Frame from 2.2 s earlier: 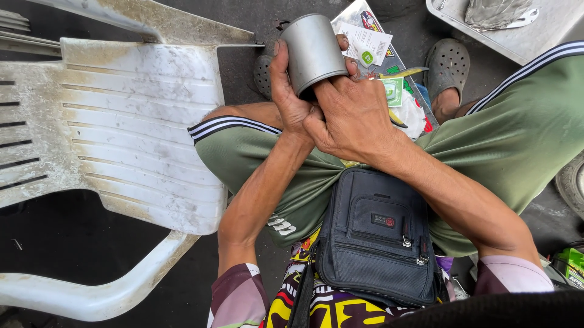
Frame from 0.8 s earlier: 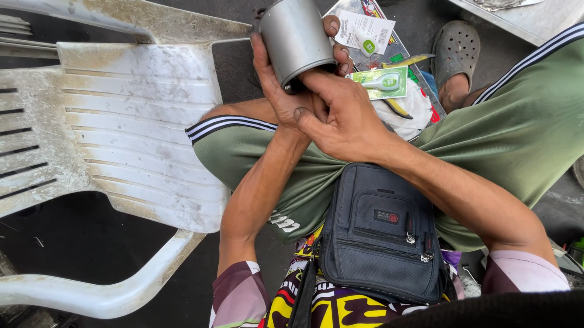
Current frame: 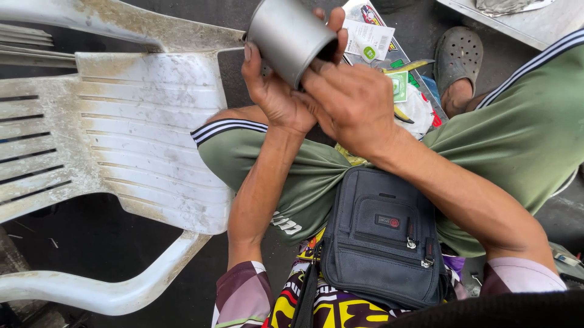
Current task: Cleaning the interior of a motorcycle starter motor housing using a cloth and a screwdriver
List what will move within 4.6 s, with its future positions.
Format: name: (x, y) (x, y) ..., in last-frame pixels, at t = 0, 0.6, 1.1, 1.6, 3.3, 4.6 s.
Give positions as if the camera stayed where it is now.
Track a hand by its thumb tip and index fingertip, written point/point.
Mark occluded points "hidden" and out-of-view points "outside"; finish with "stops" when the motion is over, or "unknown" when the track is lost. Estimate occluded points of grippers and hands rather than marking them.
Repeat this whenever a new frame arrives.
silver cylindrical motor housing: (290, 40) (276, 52) (280, 60) (237, 53) hidden hidden
left hand: (250, 48)/(301, 9) (242, 52)/(305, 42) (247, 56)/(308, 50) (195, 48)/(254, 25) unknown
right hand: (295, 89)/(302, 73) (301, 102)/(282, 87) (302, 104)/(286, 93) (295, 155)/(288, 142) (322, 103)/(304, 108) (292, 114)/(286, 103)

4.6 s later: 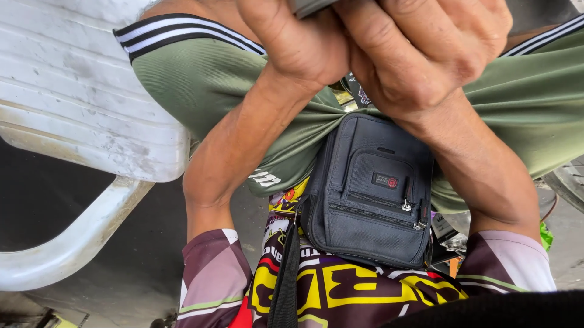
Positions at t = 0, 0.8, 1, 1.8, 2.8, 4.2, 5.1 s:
right hand: (370, 16)/outside outside/(362, 11) outside/(373, 19) outside outside outside outside

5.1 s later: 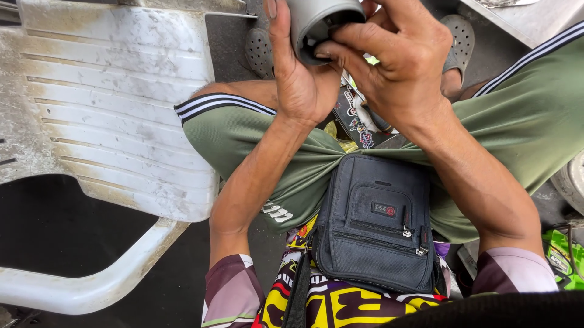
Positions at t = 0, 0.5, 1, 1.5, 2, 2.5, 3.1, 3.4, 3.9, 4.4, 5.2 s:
silver cylindrical motor housing: (325, 26) (339, 15) (342, 3) outside outside outside outside (353, 1) outside outside outside
left hand: (278, 8)/outside (349, 51)/outside (336, 67)/outside (335, 56)/outside (331, 43)/outside (347, 58)/outside (352, 52)/outside (349, 56)/outside (355, 54)/outside (353, 55)/outside (313, 48)/outside
right hand: (317, 42)/(337, 35) (344, 25)/(364, 28) (359, 45)/(368, 46) (347, 46)/(367, 35) (364, 45)/(410, 47) (370, 51)/outside (366, 43)/outside (367, 44)/outside (370, 46)/outside (378, 32)/outside (374, 51)/outside

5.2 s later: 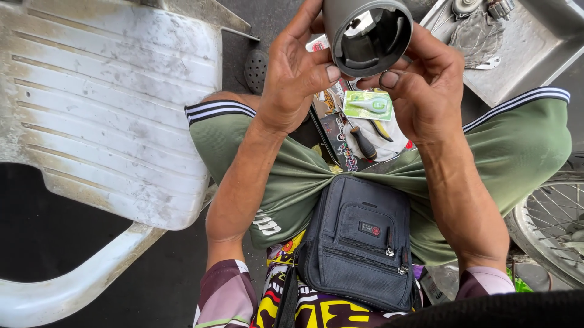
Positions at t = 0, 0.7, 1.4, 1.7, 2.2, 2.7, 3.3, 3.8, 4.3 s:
silver cylindrical motor housing: (368, 33) (368, 22) (370, 23) (393, 43) (369, 59) (361, 66) (351, 64) (360, 64) (362, 62)
left hand: (338, 70)/outside (342, 68)/outside (349, 84)/outside (372, 98)/(363, 16) (359, 62)/(345, 26) (339, 45)/(330, 23) (359, 89)/(328, 28) (351, 90)/(334, 39) (352, 89)/(351, 26)
right hand: (384, 82)/(378, 31) (384, 81)/(387, 15) (375, 81)/outside (381, 67)/(399, 22) (363, 50)/(371, 34) (355, 53)/(362, 84) (374, 87)/(368, 53) (372, 77)/(393, 65) (382, 87)/(395, 66)

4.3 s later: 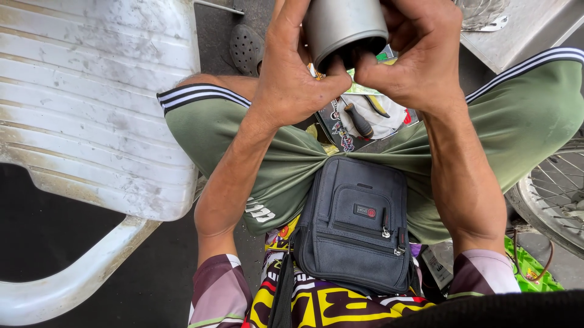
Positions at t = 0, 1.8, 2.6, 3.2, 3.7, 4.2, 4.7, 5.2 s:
silver cylindrical motor housing: (346, 30) (259, 27) (235, 20) (223, 23) (226, 23) (288, 11) outside outside
black and orange screwdriver: (355, 117) (346, 103) (324, 117) (297, 118) (272, 101) (302, 120) (397, 92) (379, 95)
left hand: (336, 63)/outside outside/(206, 7) (196, 5)/outside (180, 7)/outside (170, 4)/outside outside (383, 42)/outside (369, 36)/outside
right hand: (370, 57)/(383, 32) (354, 112)/(361, 112) (337, 105)/(330, 96) (317, 108)/(301, 100) (286, 128)/(289, 82) (334, 12)/outside outside (379, 45)/outside

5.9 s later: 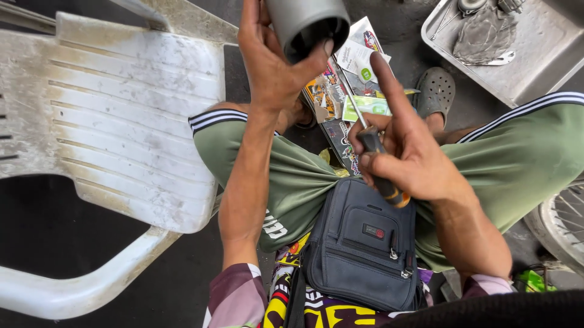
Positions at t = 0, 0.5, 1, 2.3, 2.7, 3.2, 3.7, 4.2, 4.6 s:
silver cylindrical motor housing: (308, 24) (319, 45) (324, 45) (332, 66) (344, 58) (367, 111) outside (309, 32) (327, 47)
black and orange screwdriver: (374, 149) (365, 109) (358, 134) (358, 134) (358, 134) (358, 134) (374, 116) (383, 131) (413, 140)
left hand: (330, 41)/outside (338, 76)/(288, 6) (341, 80)/(296, 7) (331, 97)/(316, 35) (339, 96)/(325, 18) (368, 130)/(368, 86) (327, 41)/outside (319, 74)/(263, 2) (332, 94)/(292, 13)
right hand: (367, 159)/(380, 55) (361, 130)/(356, 103) (355, 108)/(367, 97) (354, 118)/(375, 112) (363, 98)/(367, 89) (372, 135)/(388, 135) (362, 124)/(378, 97) (381, 147)/(387, 109) (413, 153)/(414, 128)

